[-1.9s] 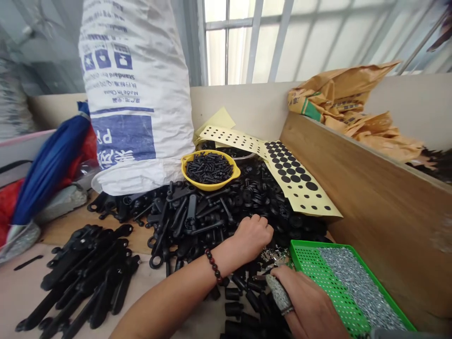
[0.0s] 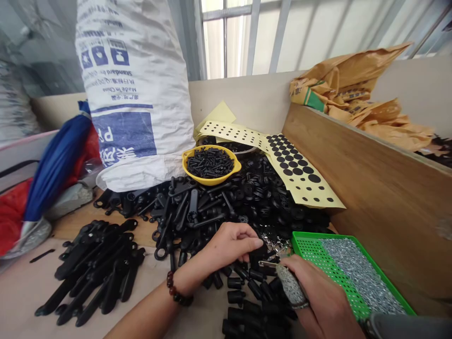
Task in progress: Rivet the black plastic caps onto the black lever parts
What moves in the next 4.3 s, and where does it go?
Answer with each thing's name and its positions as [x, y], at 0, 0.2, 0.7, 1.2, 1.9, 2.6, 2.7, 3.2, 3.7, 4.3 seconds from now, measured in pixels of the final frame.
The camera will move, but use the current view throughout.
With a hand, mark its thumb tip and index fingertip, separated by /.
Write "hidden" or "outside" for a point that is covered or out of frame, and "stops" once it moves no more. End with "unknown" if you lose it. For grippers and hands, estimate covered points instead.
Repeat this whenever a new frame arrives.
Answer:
round black plastic cap: [259, 252] [261, 271] [257, 267] [255, 267] [258, 285] [269, 308] [268, 308] [273, 320] [266, 323] outside
small metal strip: [268, 265] [267, 265] [265, 269] [267, 262] [255, 292] [261, 310] [260, 312] [270, 321] [261, 321] outside
left hand: [262, 241]/[259, 248] [264, 259]/[263, 264] [260, 272]/[258, 262] [261, 279]/[256, 267] [262, 289]/[266, 281] [262, 308]/[273, 298] [262, 310]/[272, 299] [267, 327]/[282, 313] [264, 330]/[267, 314] outside
right hand: [293, 280]/[277, 270] [291, 284]/[277, 271] [301, 286]/[274, 274] [277, 287]/[260, 289] [296, 303]/[265, 281] [291, 314]/[270, 312] [292, 317]/[269, 308] [290, 324]/[272, 321] [294, 336]/[269, 310] outside

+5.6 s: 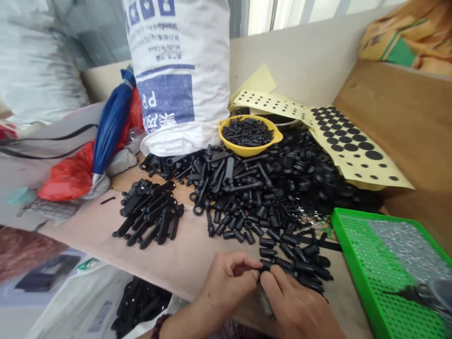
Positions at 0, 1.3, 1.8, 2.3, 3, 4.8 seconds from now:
round black plastic cap: [262, 271] [321, 235] [324, 237] [328, 248] [337, 237] [321, 241]
short black plastic sleeve: hidden [275, 221] [296, 233] [318, 242] [326, 235] [311, 241]
left hand: [267, 278]/[264, 273] [272, 225]/[280, 221] [298, 238]/[304, 235] [317, 238]/[323, 241] [316, 241]/[329, 244] [309, 261]/[311, 250]
right hand: [285, 299]/[265, 291] [328, 244]/[318, 246] [333, 246]/[323, 251] [336, 255]/[329, 260] unknown

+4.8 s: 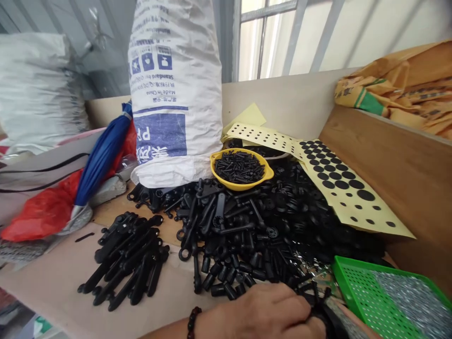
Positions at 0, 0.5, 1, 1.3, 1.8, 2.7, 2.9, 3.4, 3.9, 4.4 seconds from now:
round black plastic cap: [329, 319] [342, 317] [358, 314] [350, 307] [346, 307] [342, 320] [345, 295] [361, 283] stops
short black plastic sleeve: [317, 317] [325, 309] [335, 298] hidden hidden hidden hidden hidden hidden hidden
black plastic lever: hidden hidden [313, 296] [332, 307] [329, 312] [324, 320] [320, 301] [337, 285] stops
left hand: outside/[318, 331] [240, 224]/[248, 221] [331, 332]/[335, 297] outside/[339, 289] outside/[342, 296] [344, 327]/[338, 312] [343, 296]/[346, 296] [359, 282]/[358, 284] [356, 283]/[360, 292] [355, 283]/[360, 290]

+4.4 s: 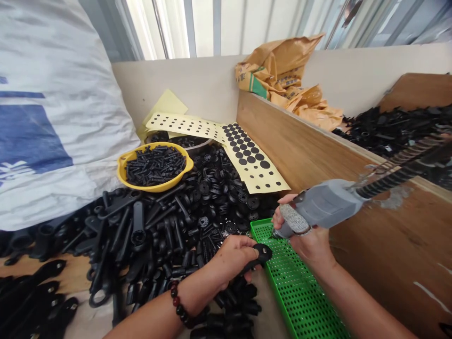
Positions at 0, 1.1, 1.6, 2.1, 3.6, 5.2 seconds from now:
grey electric screwdriver: [326, 205] hidden [327, 209] [327, 210] [400, 250] [342, 250]
left hand: [261, 254]/[265, 257] [260, 254]/[265, 258] [261, 254]/[266, 257] [261, 254]/[266, 258] [262, 256]/[265, 263] [269, 269]/[265, 271]

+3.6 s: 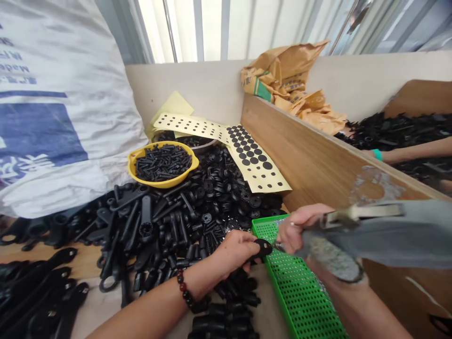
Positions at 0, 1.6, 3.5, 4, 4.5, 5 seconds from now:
black plastic lever: [255, 253] [260, 251] outside hidden hidden hidden
grey electric screwdriver: [385, 235] [335, 236] hidden hidden hidden hidden
left hand: [263, 250]/[265, 257] [269, 262]/[265, 264] [4, 308]/[8, 289] [161, 284]/[168, 279] [152, 266]/[165, 254] [155, 233]/[166, 232]
right hand: [322, 225]/[299, 221] [327, 229]/[309, 220] unknown

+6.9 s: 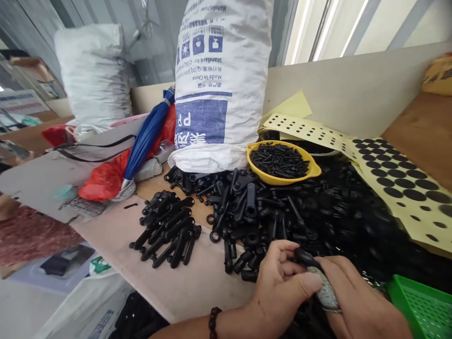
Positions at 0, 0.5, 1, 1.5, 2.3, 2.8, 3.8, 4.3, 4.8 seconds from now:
black plastic lever: [307, 259] [268, 255] hidden hidden hidden hidden hidden hidden hidden
black plastic lever: hidden hidden hidden [236, 218] [268, 252] [261, 246] [248, 237] stops
left hand: [328, 286]/[303, 250] [260, 259]/[269, 242] [229, 236]/[231, 239] [245, 214]/[246, 214] [293, 230]/[289, 235] [271, 222]/[268, 224] [307, 269]/[312, 274] [305, 266]/[308, 268] [311, 267]/[314, 272]
right hand: [325, 284]/[309, 268] [326, 302]/[290, 274] [329, 307]/[289, 275] [308, 281]/[277, 257] [313, 252]/[301, 248] [401, 331]/[357, 301] [366, 312]/[341, 296] [375, 279]/[343, 247] [383, 281]/[360, 259]

